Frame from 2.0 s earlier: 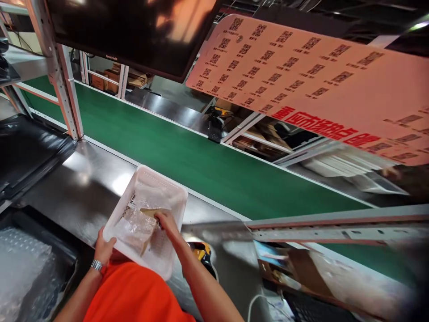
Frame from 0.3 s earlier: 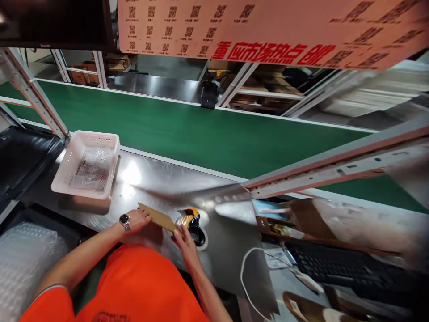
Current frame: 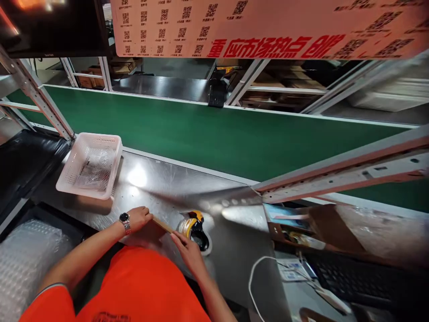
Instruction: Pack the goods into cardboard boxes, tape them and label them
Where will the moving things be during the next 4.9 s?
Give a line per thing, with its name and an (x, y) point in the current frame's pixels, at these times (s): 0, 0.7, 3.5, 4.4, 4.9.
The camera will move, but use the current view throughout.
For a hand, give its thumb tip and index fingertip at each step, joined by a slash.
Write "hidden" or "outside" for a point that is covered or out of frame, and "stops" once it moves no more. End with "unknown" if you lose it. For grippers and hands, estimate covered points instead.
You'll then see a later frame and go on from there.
small brown cardboard box: (157, 226) (157, 226) (158, 217) (153, 221) (149, 224)
yellow tape dispenser: (195, 232) (195, 232) (195, 228) (165, 216) (163, 218)
left hand: (147, 219)/(151, 222) (154, 211)/(146, 197) (148, 203)/(149, 200) unknown

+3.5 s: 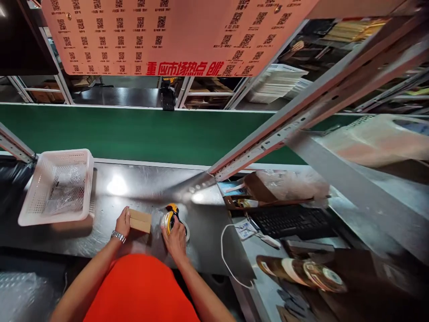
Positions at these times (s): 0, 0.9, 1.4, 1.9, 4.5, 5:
small brown cardboard box: (139, 222) (135, 228) (132, 232) (132, 231) hidden (139, 225)
yellow tape dispenser: (173, 222) (144, 219) (143, 222) (142, 221) (176, 212) (176, 212)
right hand: (163, 224)/(170, 215) (151, 212)/(147, 212) (149, 219)/(146, 217) (144, 220)/(143, 215) unknown

